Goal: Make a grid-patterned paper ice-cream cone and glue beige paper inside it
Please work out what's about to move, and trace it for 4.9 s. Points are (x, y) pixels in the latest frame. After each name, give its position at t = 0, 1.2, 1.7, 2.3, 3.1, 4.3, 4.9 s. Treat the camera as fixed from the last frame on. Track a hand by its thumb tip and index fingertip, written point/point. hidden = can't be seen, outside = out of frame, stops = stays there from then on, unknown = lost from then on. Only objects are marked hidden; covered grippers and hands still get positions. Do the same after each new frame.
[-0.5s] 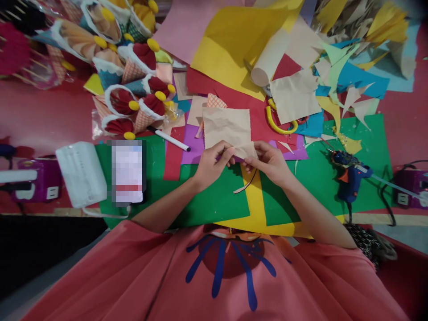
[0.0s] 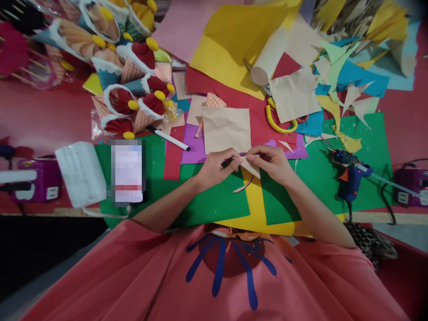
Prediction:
rolled beige paper piece: (249, 167) (250, 155) stops
left hand: (246, 159)/(238, 167) (238, 152)/(235, 151) (240, 153)/(234, 153) (238, 151)/(233, 152) (236, 151)/(233, 153) (238, 153)/(230, 152) (236, 148)/(231, 151)
right hand: (245, 157)/(245, 162) (243, 159)/(251, 159) (242, 159)/(249, 160) (242, 159)/(250, 160) (241, 161)/(248, 161) (246, 161)/(242, 153) (248, 158)/(244, 152)

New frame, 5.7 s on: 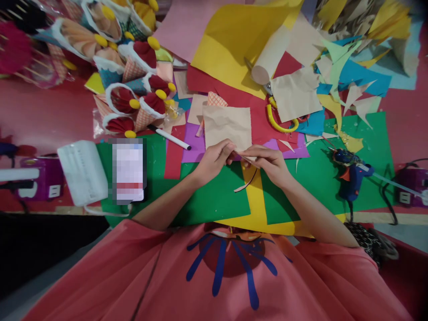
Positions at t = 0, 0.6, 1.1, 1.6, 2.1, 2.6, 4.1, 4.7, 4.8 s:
rolled beige paper piece: (247, 158) (248, 156) (249, 158) (250, 157) (248, 149) (257, 142) (276, 132) (254, 150) (258, 147)
orange grid-patterned paper cone: (216, 100) (216, 100) (216, 100) (216, 100) (216, 100) (216, 100) (235, 122) (231, 153) (228, 152)
beige paper square: (227, 128) (227, 128) (227, 128) (227, 128) (227, 128) (228, 130) (238, 132) stops
left hand: (236, 143)/(232, 157) (242, 152)/(236, 161) (246, 159)/(233, 168) (242, 161)/(240, 160) (239, 151)/(233, 154) (211, 123)/(210, 112) (221, 133)/(224, 128) (238, 158)/(238, 148) (233, 154)/(234, 145)
right hand: (251, 158)/(239, 154) (243, 160)/(241, 149) (244, 161)/(243, 161) (246, 160)/(243, 160) (250, 154)/(247, 147) (257, 145)/(258, 142) (276, 134)/(277, 131) (253, 155)/(253, 147) (260, 149)/(258, 143)

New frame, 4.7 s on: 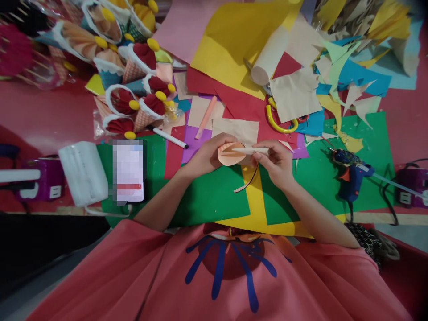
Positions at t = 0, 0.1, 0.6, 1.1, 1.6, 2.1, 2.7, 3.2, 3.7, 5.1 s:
orange grid-patterned paper cone: (230, 153) (227, 153) (230, 154) (232, 153) (232, 156) (233, 157) (235, 157) (236, 155) (238, 156) (237, 164)
left hand: (237, 158)/(238, 148) (233, 155)/(234, 146) (226, 155)/(227, 150) (226, 154)/(226, 149) (233, 158)/(231, 150) (233, 154)/(234, 153) (223, 153)/(235, 151) (224, 153)/(233, 150) (224, 152)/(232, 150) (234, 174)/(241, 166)
right hand: (252, 155)/(253, 148) (260, 150)/(257, 144) (254, 156)/(251, 153) (254, 157)/(253, 163) (256, 163)/(245, 158) (237, 180)/(231, 164) (227, 184)/(234, 167) (227, 183)/(232, 164) (235, 174)/(240, 174) (242, 187)/(230, 169)

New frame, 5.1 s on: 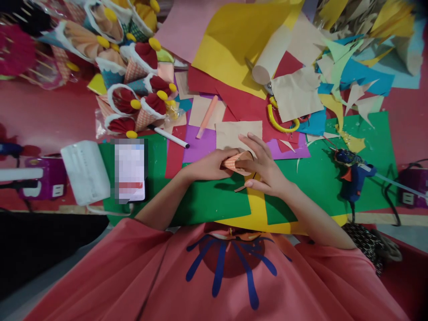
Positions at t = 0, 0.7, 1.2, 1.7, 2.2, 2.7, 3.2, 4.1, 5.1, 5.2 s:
rolled beige paper piece: hidden hidden hidden (243, 150) (241, 153) (217, 136) hidden hidden hidden hidden
orange grid-patterned paper cone: (237, 163) (239, 168) (240, 167) (241, 150) (241, 152) (216, 133) (215, 128) (212, 116) stops
beige paper square: (237, 136) (237, 136) (237, 136) (237, 136) (237, 136) (239, 140) (233, 152) (237, 174) stops
left hand: (235, 173)/(241, 166) (230, 178)/(243, 173) (236, 177)/(248, 164) (236, 154)/(239, 140) (241, 158)/(241, 143) (215, 127)/(213, 123) unknown
right hand: (243, 187)/(231, 169) (241, 171)/(242, 178) (241, 170)/(245, 179) (252, 162)/(243, 147) (244, 165)/(238, 150) (241, 163)/(232, 156) (244, 167)/(236, 169) (248, 192)/(244, 191) (252, 182)/(254, 188) (252, 181)/(254, 187)

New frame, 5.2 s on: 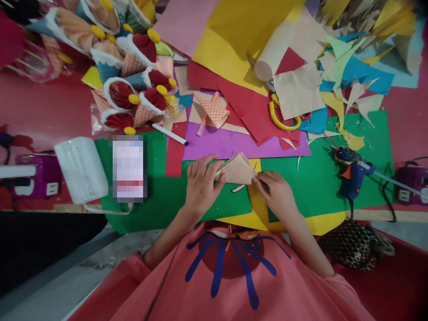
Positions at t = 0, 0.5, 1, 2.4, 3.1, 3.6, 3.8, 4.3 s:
beige paper square: (238, 171) (239, 169) (240, 169) (240, 171) (238, 169) (242, 169) (247, 168) (237, 130)
left hand: (226, 172)/(224, 166) (247, 189)/(248, 167) (248, 189)/(249, 166) (226, 174)/(229, 155) (211, 172)/(225, 159) (241, 187)/(235, 169) (241, 179)/(239, 169) (239, 136)/(237, 137)
right hand: (253, 179)/(255, 185) (254, 176)/(256, 184) (253, 175)/(258, 185) (263, 196)/(258, 186) (257, 183)/(256, 183) (260, 183)/(258, 183) (262, 177)/(261, 182) (255, 140)/(255, 134)

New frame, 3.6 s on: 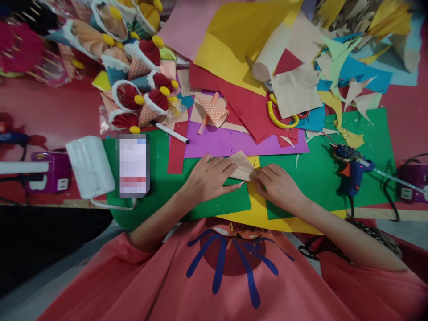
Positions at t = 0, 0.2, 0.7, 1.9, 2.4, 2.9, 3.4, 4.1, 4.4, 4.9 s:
beige paper square: (241, 167) (246, 166) (236, 128) (238, 135) (240, 135) (241, 136) (241, 146) stops
left hand: (241, 183)/(235, 167) (240, 176)/(238, 167) (238, 134)/(236, 135) (237, 138)/(236, 139) (237, 137)/(236, 138) (234, 138)/(238, 135) (231, 135)/(237, 134) (229, 138)/(237, 138) (230, 138)/(233, 138) (232, 137)/(229, 137)
right hand: (259, 180)/(257, 181) (260, 174)/(259, 178) (252, 137)/(253, 131) (255, 135)/(259, 135) (259, 134)/(264, 136) (259, 133)/(265, 134) (258, 135)/(260, 129) (260, 135)/(260, 132) (261, 136)/(261, 132) (260, 137)/(257, 128)

